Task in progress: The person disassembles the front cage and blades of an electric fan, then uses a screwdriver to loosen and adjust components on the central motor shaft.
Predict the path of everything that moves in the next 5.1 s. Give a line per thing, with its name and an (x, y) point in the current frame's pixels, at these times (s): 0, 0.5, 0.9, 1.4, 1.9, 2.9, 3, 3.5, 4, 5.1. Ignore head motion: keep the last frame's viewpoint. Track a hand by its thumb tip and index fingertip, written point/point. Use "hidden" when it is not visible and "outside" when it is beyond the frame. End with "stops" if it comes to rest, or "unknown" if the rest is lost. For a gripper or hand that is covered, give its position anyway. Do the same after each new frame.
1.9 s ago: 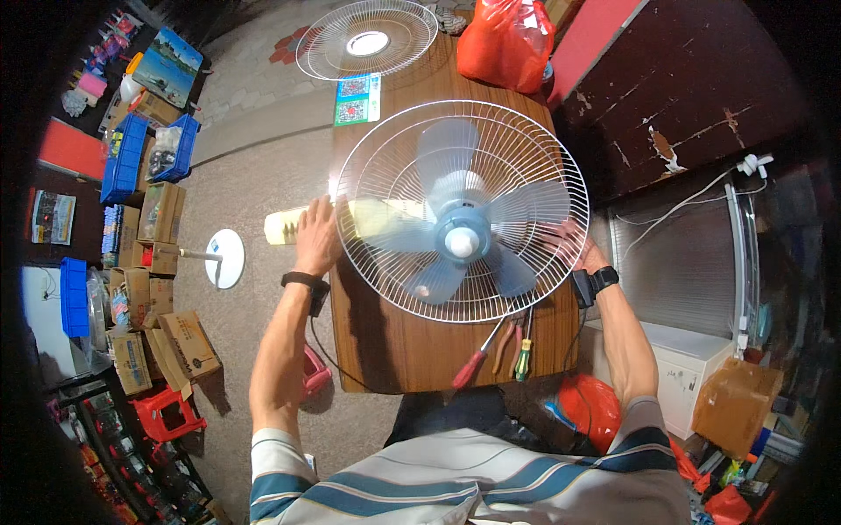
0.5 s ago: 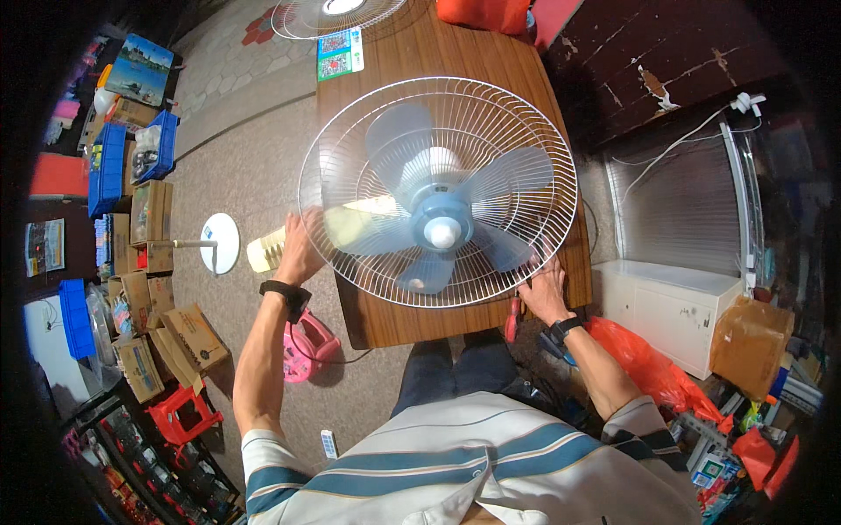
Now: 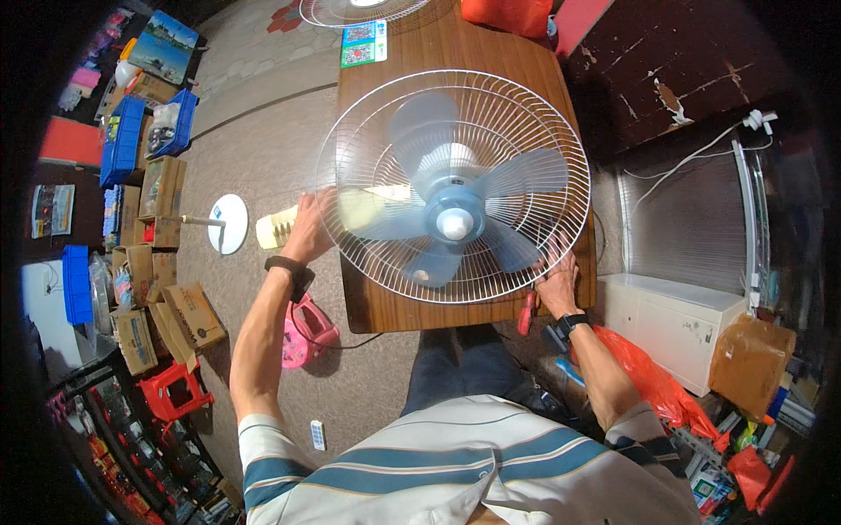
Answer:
left hand: (336, 229)/(335, 194) (301, 247)/(288, 229) (449, 247)/(427, 238) (462, 231)/(440, 233) (459, 239)/(434, 224) (461, 242)/(440, 226) (467, 238)/(450, 224) (465, 237)/(443, 222) (457, 232)/(444, 220) (411, 400)/(415, 397)
right hand: (530, 270)/(545, 237) (577, 266)/(581, 244) (566, 241)/(565, 223) (576, 226)/(596, 199) (575, 231)/(583, 212) (515, 247)/(511, 239) (519, 246)/(516, 239) (519, 246)/(515, 241) (516, 247)/(511, 242) (498, 322)/(494, 316)

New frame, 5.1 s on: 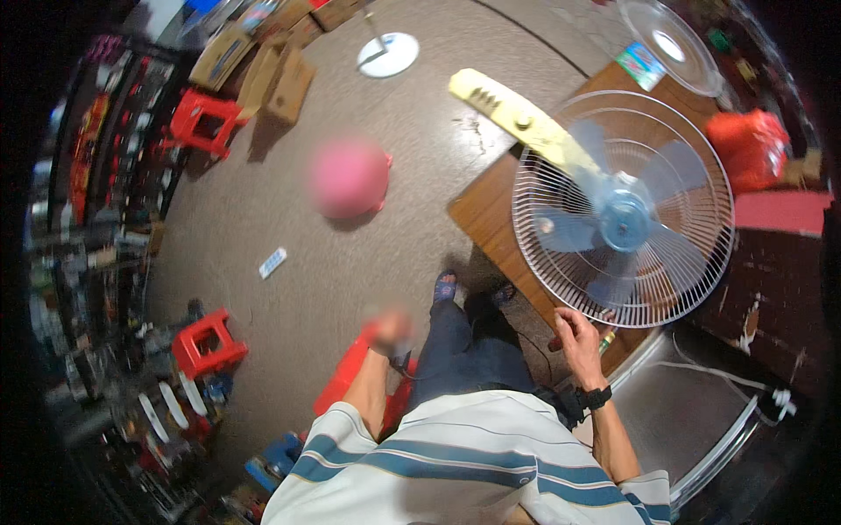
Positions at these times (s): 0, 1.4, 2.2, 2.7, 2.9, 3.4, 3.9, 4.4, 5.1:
translucent blue five-blade fan rotor: (624, 222) (624, 222) (624, 222) (624, 222) (624, 222) (627, 230) (624, 229) (631, 245) (643, 246)
white blade cap nut: hidden (371, 281) (384, 238) (491, 253) (508, 230) (562, 227) (607, 242) (611, 259) (658, 262)
left hand: (395, 313)/(399, 314) (371, 284)/(361, 285) (388, 243)/(388, 232) (487, 250)/(486, 241) (500, 227)/(497, 215) (547, 230)/(544, 216) (593, 243)/(586, 233) (592, 259)/(586, 243) (584, 267)/(654, 219)
right hand: (554, 323)/(552, 317) (418, 276)/(413, 266) (396, 303)/(393, 288) (563, 322)/(567, 312) (596, 318)/(591, 309) (619, 280)/(630, 277) (619, 245)/(624, 247) (619, 265)/(618, 264) (620, 265)/(616, 258)

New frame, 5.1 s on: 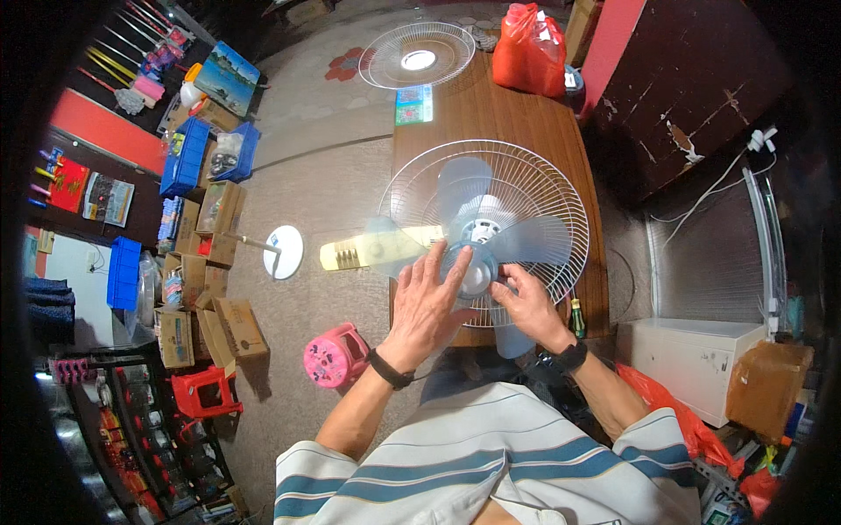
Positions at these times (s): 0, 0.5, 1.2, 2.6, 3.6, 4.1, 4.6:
translucent blue five-blade fan rotor: (470, 269) (415, 285) (327, 131) (485, 138) stops
white blade cap nut: (476, 277) (417, 293) (330, 128) (487, 137) stops
left hand: (463, 312)/(459, 247) (417, 314)/(399, 253) (329, 152)/(323, 123) (347, 166)/(352, 175) (464, 256)/(466, 263) (467, 259)/(467, 265) (469, 255)/(472, 255)
right hand: (484, 285)/(486, 276) (432, 301)/(437, 283) (467, 279)/(470, 270) (516, 288)/(520, 281) (487, 268)/(482, 266) (489, 260)/(486, 258) (484, 259)/(481, 256)

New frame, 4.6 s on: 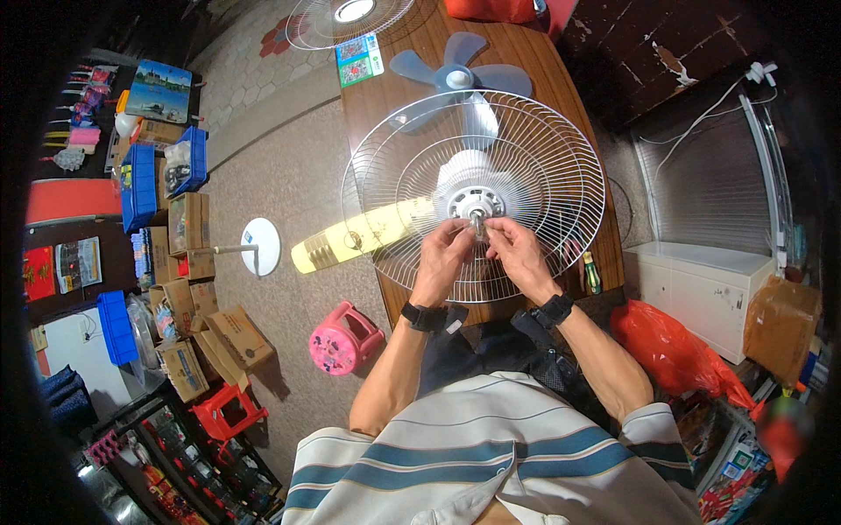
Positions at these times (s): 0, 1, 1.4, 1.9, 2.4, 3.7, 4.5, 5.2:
left hand: (466, 231)/(469, 228) (463, 225)/(467, 207) (462, 226)/(468, 215) stops
right hand: (484, 232)/(479, 226) (480, 241)/(474, 235) (478, 246)/(471, 241) (473, 240)/(468, 238) (477, 233)/(470, 230) (481, 226)/(478, 227) (481, 225)/(480, 218) (483, 234)/(482, 226)

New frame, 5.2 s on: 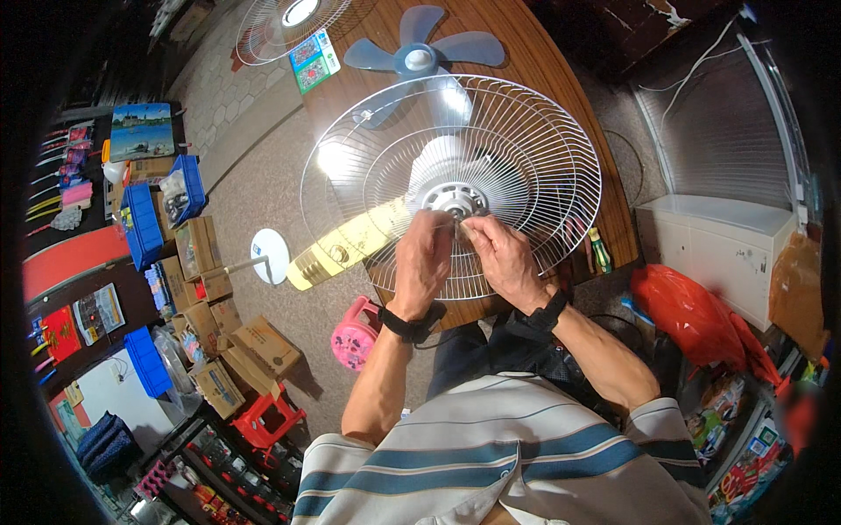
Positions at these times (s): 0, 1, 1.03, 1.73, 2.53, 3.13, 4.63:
scrap of clear plastic film: (459, 226) (462, 222) (462, 222) (455, 237) (464, 242) (472, 237) (462, 236)
left hand: (440, 229)/(442, 221) (448, 242)/(452, 226) (450, 245)/(454, 229) (468, 283)/(480, 261) (444, 242)/(451, 250) (465, 251)/(470, 265) (440, 237)/(443, 232)

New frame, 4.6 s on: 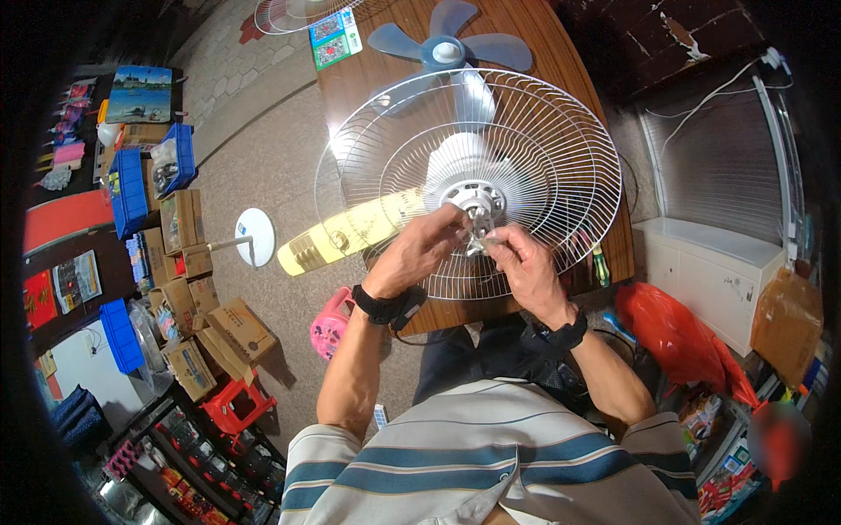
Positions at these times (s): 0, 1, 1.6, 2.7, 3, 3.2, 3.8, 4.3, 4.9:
scrap of clear plastic film: (477, 236) (475, 230) (470, 232) (475, 233) (476, 240) (473, 246) (459, 230) (463, 219) (481, 216)
left hand: (456, 235)/(459, 231) (462, 218)/(462, 229) (451, 221)/(456, 228) (461, 225)/(462, 232) (462, 231)/(461, 239) (463, 233)/(463, 237) (456, 237)/(454, 249) (449, 218)/(449, 228) (462, 203)/(456, 208)
right hand: (484, 246)/(482, 240) (481, 223)/(477, 227) (481, 225)/(475, 228) (480, 222)/(474, 229) (480, 246)/(476, 250) (473, 263)/(474, 268) (491, 244)/(483, 257) (480, 231)/(472, 233) (482, 236)/(477, 233)

